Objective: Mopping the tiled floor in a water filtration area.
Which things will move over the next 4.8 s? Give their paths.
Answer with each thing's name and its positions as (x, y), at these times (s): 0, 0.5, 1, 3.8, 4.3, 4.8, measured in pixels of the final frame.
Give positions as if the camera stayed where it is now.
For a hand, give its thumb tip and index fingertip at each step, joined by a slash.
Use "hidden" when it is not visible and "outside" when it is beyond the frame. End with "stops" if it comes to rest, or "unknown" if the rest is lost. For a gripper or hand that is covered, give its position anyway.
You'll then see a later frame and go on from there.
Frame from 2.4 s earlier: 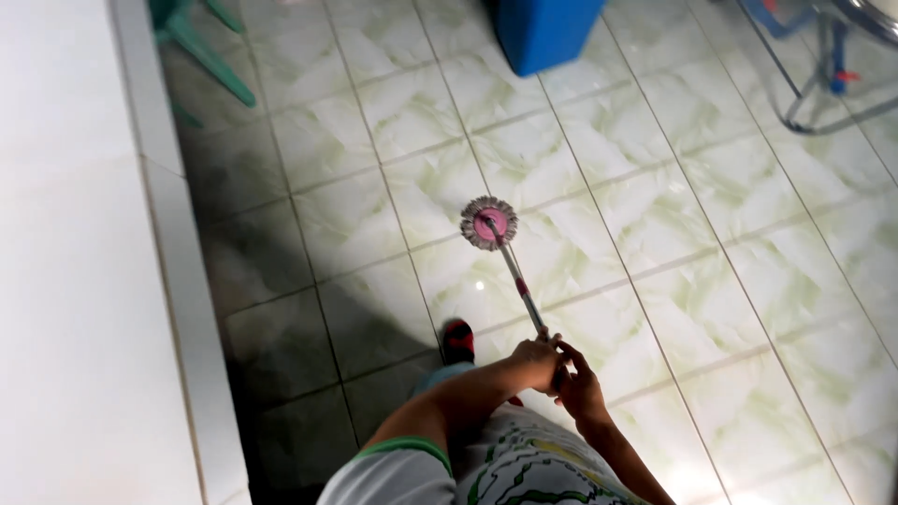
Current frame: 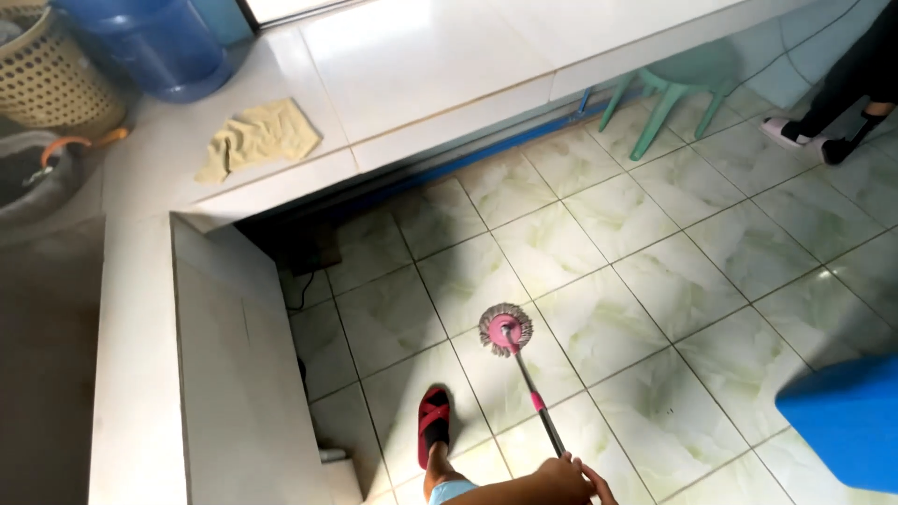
pink spin mop with metal handle: (523, 370) (507, 324) (493, 282) hidden hidden (520, 417)

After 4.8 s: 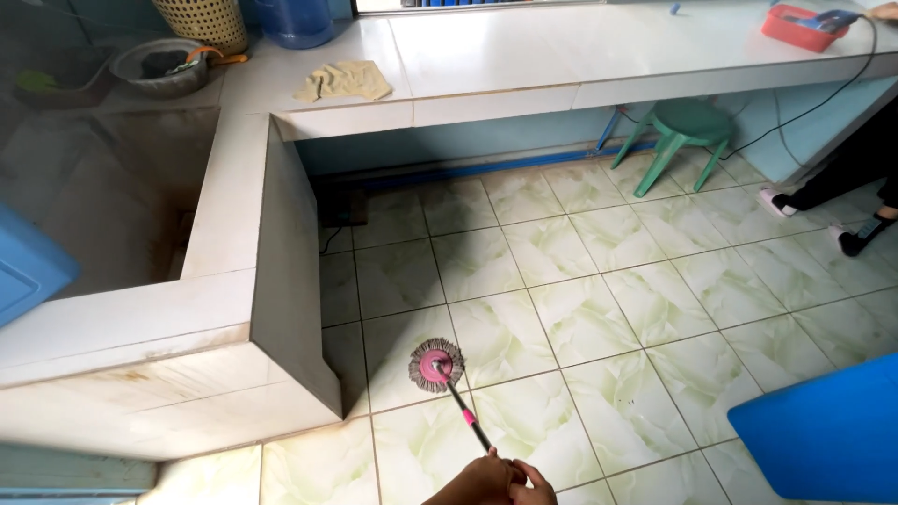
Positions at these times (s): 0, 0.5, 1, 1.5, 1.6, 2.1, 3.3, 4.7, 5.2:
pink spin mop with metal handle: (457, 397) (477, 416) outside outside outside (478, 486) outside outside outside
right hand: (508, 484)/(512, 461) outside/(540, 483) unknown

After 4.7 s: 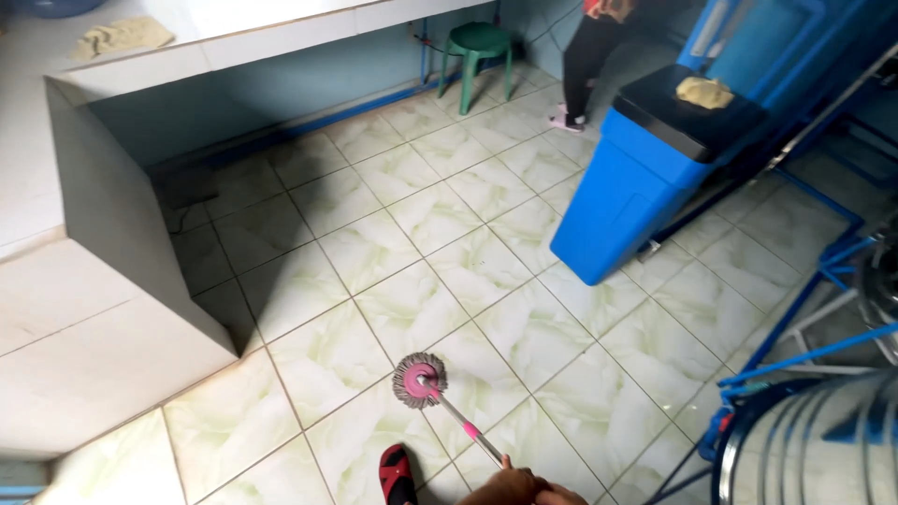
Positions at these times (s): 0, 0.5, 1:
pink spin mop with metal handle: (452, 410) (477, 415) (434, 353)
left hand: outside/(547, 492) (553, 504)/(550, 493) (473, 456)/(472, 446)

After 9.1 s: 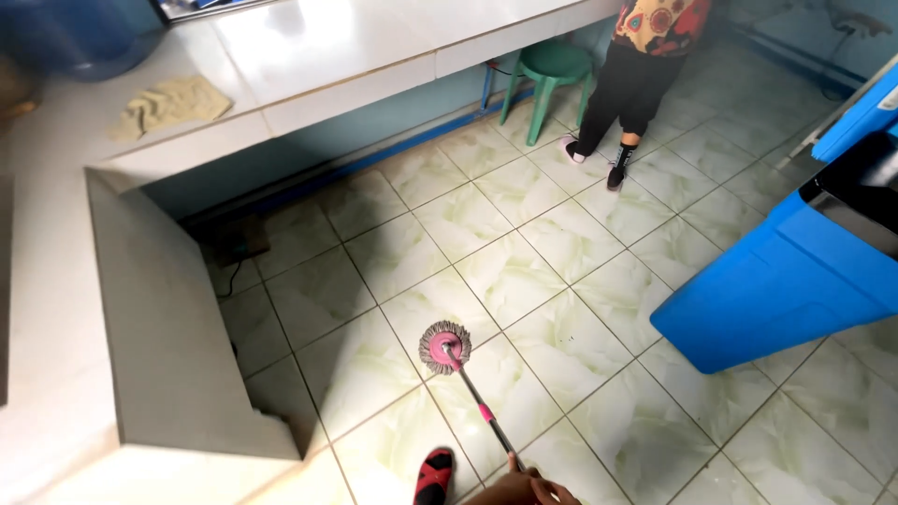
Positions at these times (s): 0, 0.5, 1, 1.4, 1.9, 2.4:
pink spin mop with metal handle: (471, 387) (495, 460) (479, 402) (477, 411) outside outside
left hand: outside outside outside outside/(576, 486) outside outside

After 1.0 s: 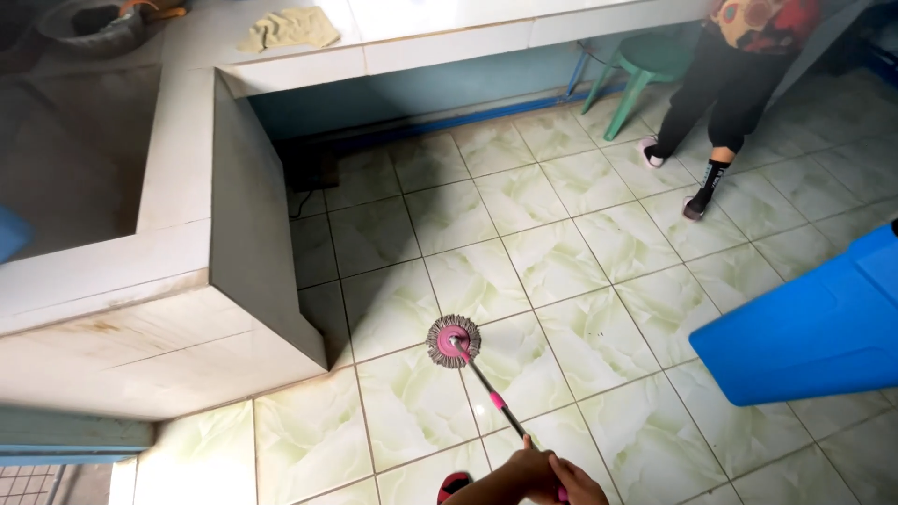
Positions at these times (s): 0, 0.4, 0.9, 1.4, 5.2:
pink spin mop with metal handle: (481, 379) (476, 383) outside (482, 479) outside
left hand: outside/(557, 500) (552, 503)/(555, 480) outside outside outside

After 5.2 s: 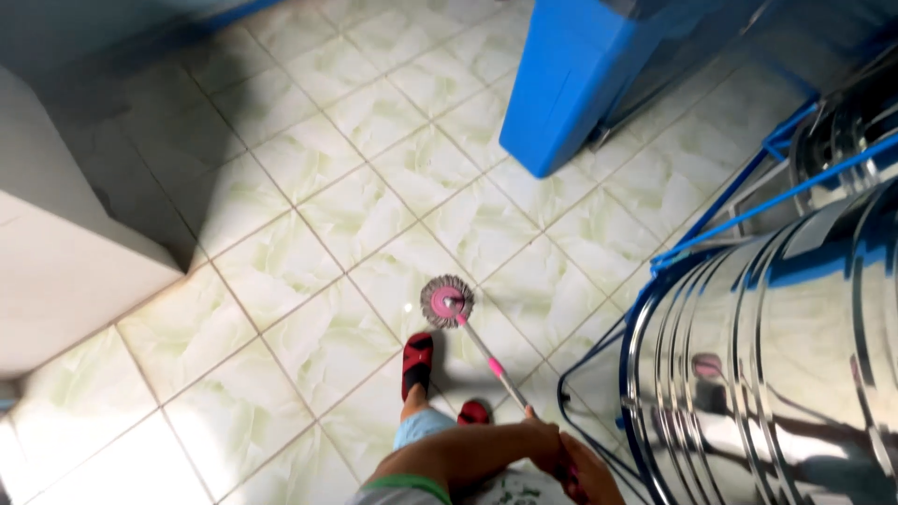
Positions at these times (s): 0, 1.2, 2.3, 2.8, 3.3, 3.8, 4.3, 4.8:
pink spin mop with metal handle: (478, 342) (431, 234) (541, 341) (519, 261) (500, 221) (518, 291) (509, 298) (501, 209)
left hand: (566, 486)/(570, 466) (491, 340)/(497, 329) (602, 491)/(619, 477) (546, 392)/(560, 385) (522, 341)/(535, 330) (533, 450)/(545, 435) (533, 442)/(541, 436) (506, 324)/(514, 320)

